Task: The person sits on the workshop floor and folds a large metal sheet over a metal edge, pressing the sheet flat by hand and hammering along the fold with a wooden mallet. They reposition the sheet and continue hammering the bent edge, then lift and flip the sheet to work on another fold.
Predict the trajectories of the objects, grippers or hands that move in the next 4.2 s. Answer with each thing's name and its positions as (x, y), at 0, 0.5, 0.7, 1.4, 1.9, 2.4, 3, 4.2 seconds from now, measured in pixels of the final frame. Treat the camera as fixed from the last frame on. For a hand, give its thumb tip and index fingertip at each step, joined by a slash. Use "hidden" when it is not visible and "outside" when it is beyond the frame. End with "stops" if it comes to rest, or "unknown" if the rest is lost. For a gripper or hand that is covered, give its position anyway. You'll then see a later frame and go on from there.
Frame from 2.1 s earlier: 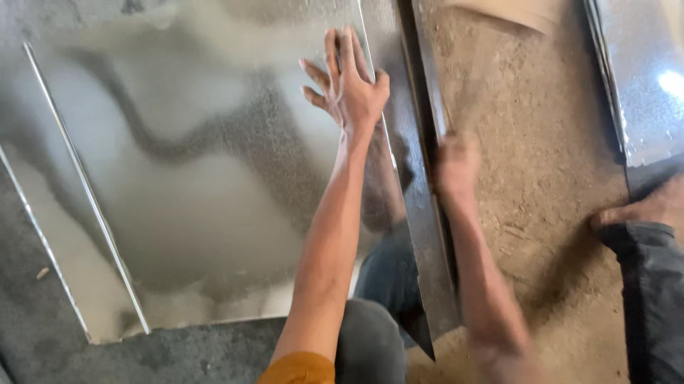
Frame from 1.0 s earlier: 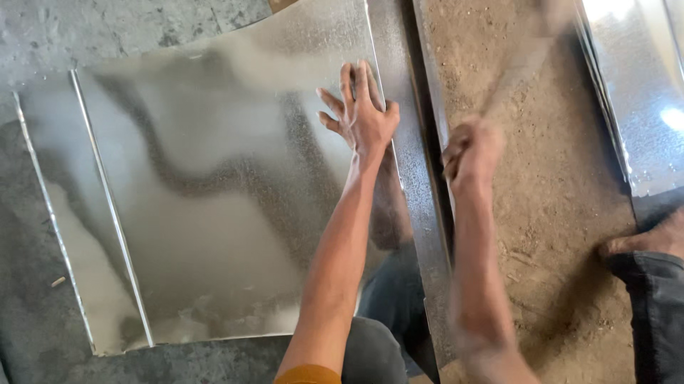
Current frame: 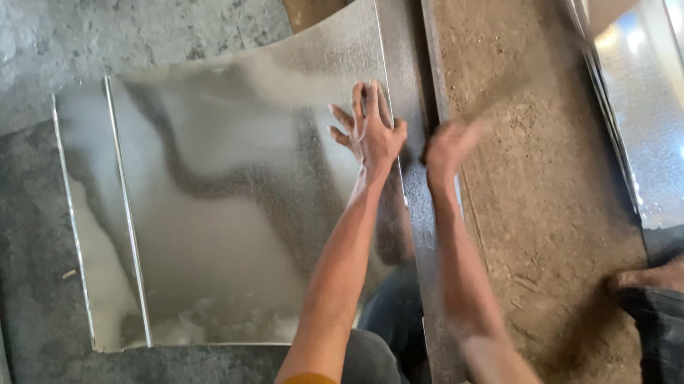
large shiny metal sheet: (246, 201) (245, 200) (253, 206) (263, 180) (258, 180) (240, 199) (244, 200) (256, 236)
wooden mallet: (550, 59) (431, 23) (583, 6) (430, 32) (582, 77) (481, 75) outside (661, 370)
left hand: (400, 125)/(373, 82) (397, 122)/(371, 80) (394, 121)/(366, 78) (380, 80)/(354, 32) (365, 57)/(353, 38) (363, 59)/(352, 41) (380, 211)/(373, 189) (378, 206)/(372, 185)
right hand: (453, 111)/(458, 116) (448, 88)/(453, 90) (496, 124)/(507, 124) (436, 104)/(434, 114) (457, 130)/(452, 133) (454, 176)/(457, 172) (536, 320)/(530, 315) (577, 366)/(553, 374)

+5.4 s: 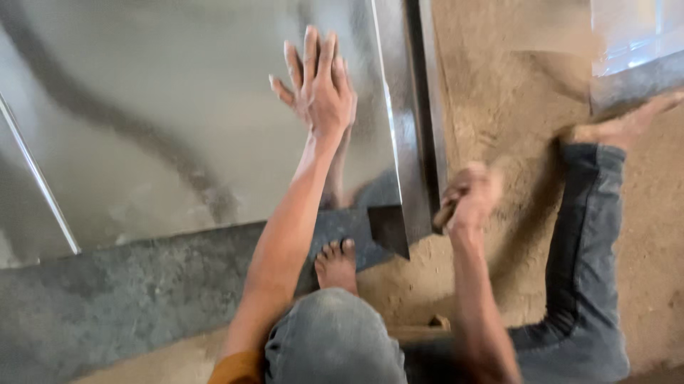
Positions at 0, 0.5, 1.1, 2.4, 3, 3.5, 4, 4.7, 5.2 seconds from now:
large shiny metal sheet: (187, 101) (184, 97) (199, 100) (200, 108) (189, 101) (186, 94) (196, 78) (186, 63) (338, 20)
wooden mallet: (529, 101) (441, 100) (460, 134) (507, 182) (607, 265) (537, 213) (485, 266) hidden hidden
left hand: (338, 62)/(330, 34) (336, 62)/(329, 35) (336, 59)/(327, 32) (333, 55)/(321, 31) (322, 60)/(315, 36) (316, 61)/(308, 35) (279, 120)/(282, 100) (231, 222)/(241, 219) (272, 187)/(284, 185)
right hand: (474, 165)/(460, 182) (447, 178)/(450, 184) (447, 211)/(450, 219) (462, 243)/(462, 248) (512, 250)/(502, 264) (463, 267)/(464, 269) (486, 329)/(486, 329) (379, 77)/(394, 90) (512, 134)/(496, 132)

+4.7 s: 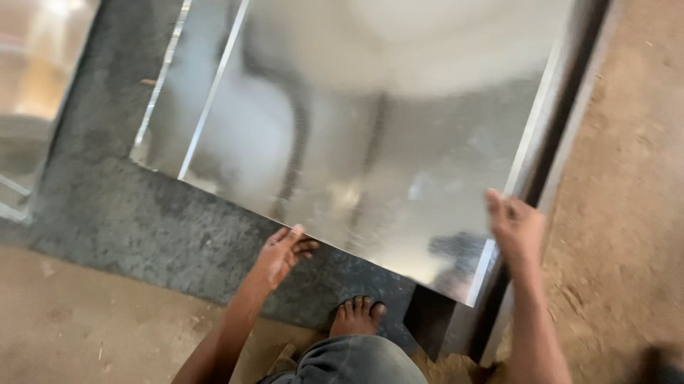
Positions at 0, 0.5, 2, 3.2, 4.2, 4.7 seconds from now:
large shiny metal sheet: (358, 107) (497, 136) (348, 103) (346, 125) (347, 155) (335, 151)
left hand: (299, 232)/(306, 236) (348, 226)/(359, 231) (184, 188)/(188, 186) (173, 170)/(169, 167) (446, 246)/(467, 237) (450, 245)/(470, 233)
right hand: (493, 195)/(500, 212) (610, 317)/(591, 306) (481, 235)/(475, 254) (466, 251)/(473, 263) outside outside

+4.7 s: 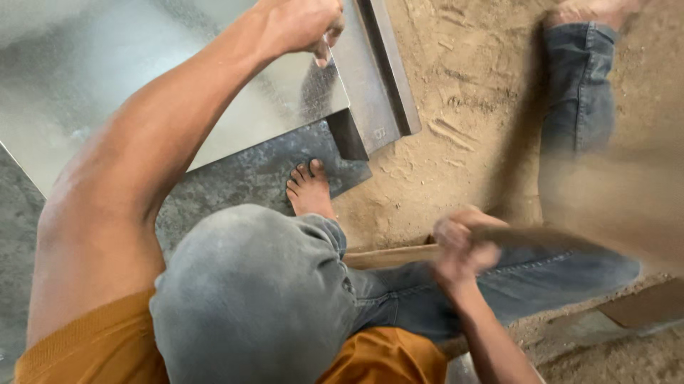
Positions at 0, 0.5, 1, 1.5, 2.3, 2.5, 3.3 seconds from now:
large shiny metal sheet: (123, 59) (117, 61) (102, 27) outside outside outside outside
wooden mallet: (598, 229) (399, 111) (521, 93) outside outside outside outside
left hand: (322, 65)/(328, 38) (321, 67)/(324, 41) (323, 65)/(327, 41) outside outside outside outside
right hand: (452, 216)/(455, 214) (424, 195)/(432, 202) (445, 189)/(447, 205) (383, 8)/(377, 16) outside outside outside

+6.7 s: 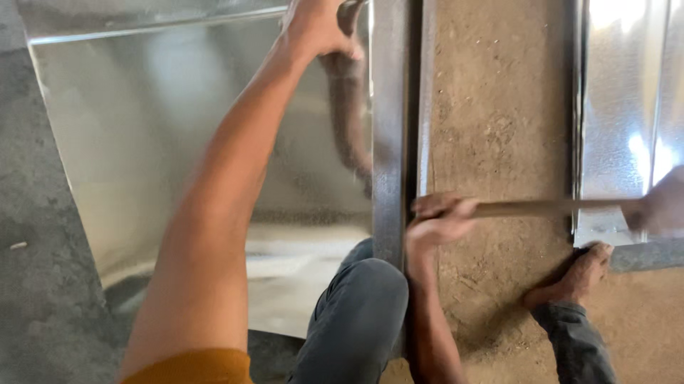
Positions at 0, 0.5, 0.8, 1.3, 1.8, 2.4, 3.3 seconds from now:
large shiny metal sheet: (208, 144) (211, 144) (207, 139) (209, 137) (209, 150) (211, 163) (210, 177)
wooden mallet: (604, 207) (469, 66) (464, 34) (593, 90) outside (657, 255) (569, 202)
left hand: (365, 56)/(352, 4) (362, 59)/outside (362, 60)/outside (358, 63)/outside (365, 44)/outside (398, 187)/(364, 148) (393, 182)/(358, 142)
right hand: (474, 196)/(456, 198) (443, 165)/(434, 168) (433, 149)/(427, 154) (472, 129)/(461, 138) (565, 258)/(580, 256) (490, 237)/(485, 230) (477, 263)/(464, 268)

